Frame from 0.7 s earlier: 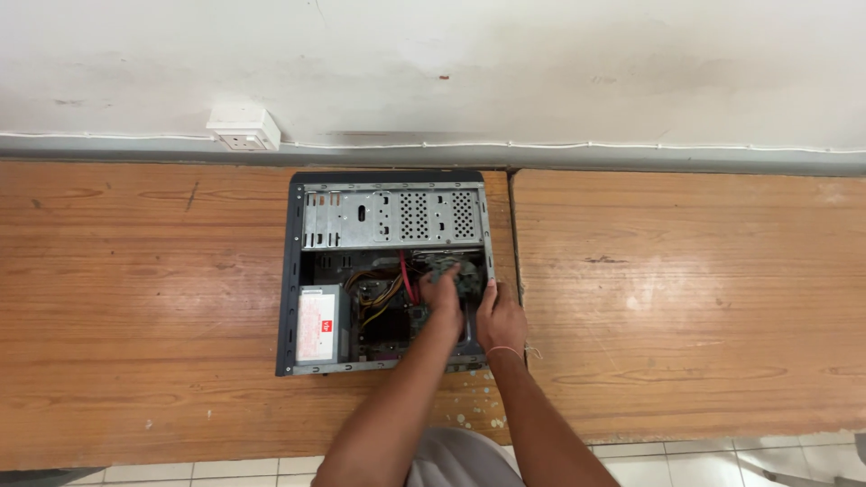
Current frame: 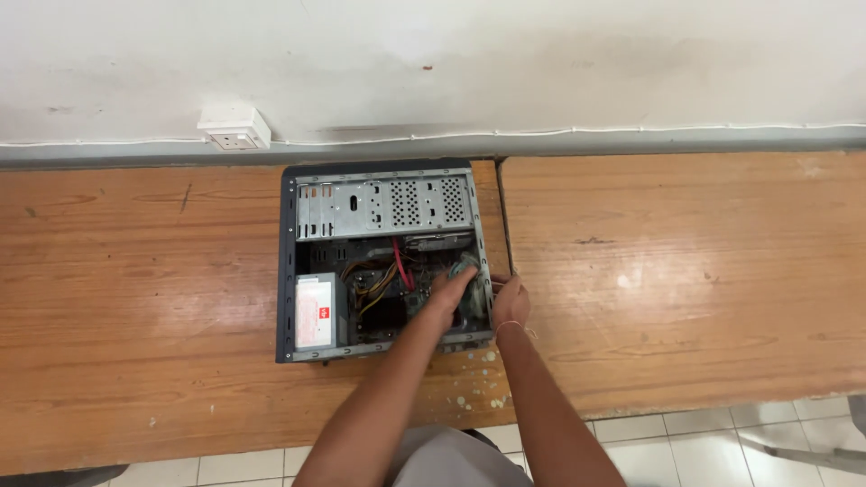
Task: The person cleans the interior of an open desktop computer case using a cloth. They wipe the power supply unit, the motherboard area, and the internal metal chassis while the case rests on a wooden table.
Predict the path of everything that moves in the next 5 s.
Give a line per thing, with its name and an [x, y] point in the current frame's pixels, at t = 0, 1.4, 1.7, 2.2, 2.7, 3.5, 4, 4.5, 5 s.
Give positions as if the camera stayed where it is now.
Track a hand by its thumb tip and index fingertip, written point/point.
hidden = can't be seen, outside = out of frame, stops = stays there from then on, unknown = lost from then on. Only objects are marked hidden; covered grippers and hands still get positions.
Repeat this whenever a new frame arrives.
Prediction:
teal cleaning cloth: [464, 281] [456, 317] [459, 321] [449, 328] [438, 336] [402, 334] [421, 323] [409, 326] [374, 317]
left hand: [470, 266]/[469, 267] [472, 292]/[464, 298] [463, 308]/[452, 307] [393, 303]/[384, 287] [315, 281]/[308, 266] stops
right hand: [514, 275]/[492, 275] [497, 278]/[494, 284] [479, 268]/[480, 260] [419, 301]/[433, 301] [392, 324]/[428, 329] [362, 335]/[374, 314] [404, 332]/[412, 306] [393, 331]/[390, 316] [363, 332]/[374, 309]

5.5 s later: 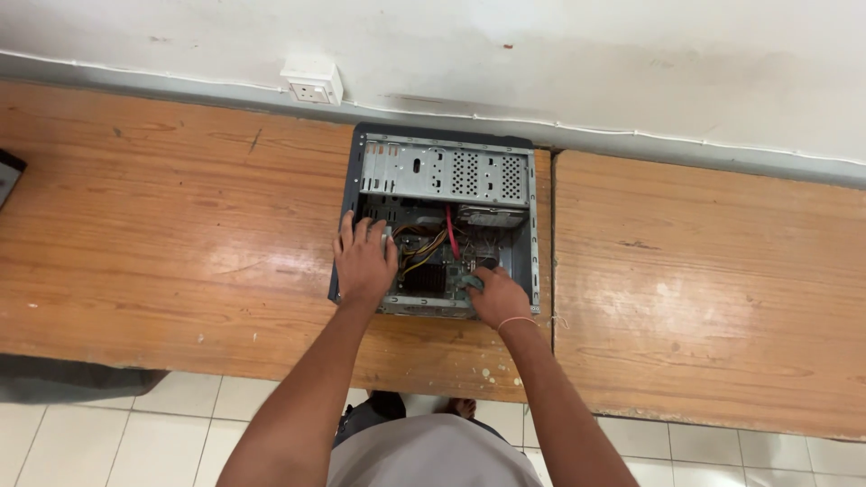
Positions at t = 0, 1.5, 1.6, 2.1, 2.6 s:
teal cleaning cloth: [471, 283] [423, 261] [424, 259] [435, 264] [460, 268]
left hand: [389, 239]/[381, 223] [387, 219]/[380, 199] [387, 216]/[380, 197] [389, 217]/[377, 199] [387, 222]/[377, 205]
right hand: [469, 289]/[474, 276] [418, 257]/[429, 254] [420, 256]/[431, 253] [431, 256]/[439, 255] [450, 267]/[449, 262]

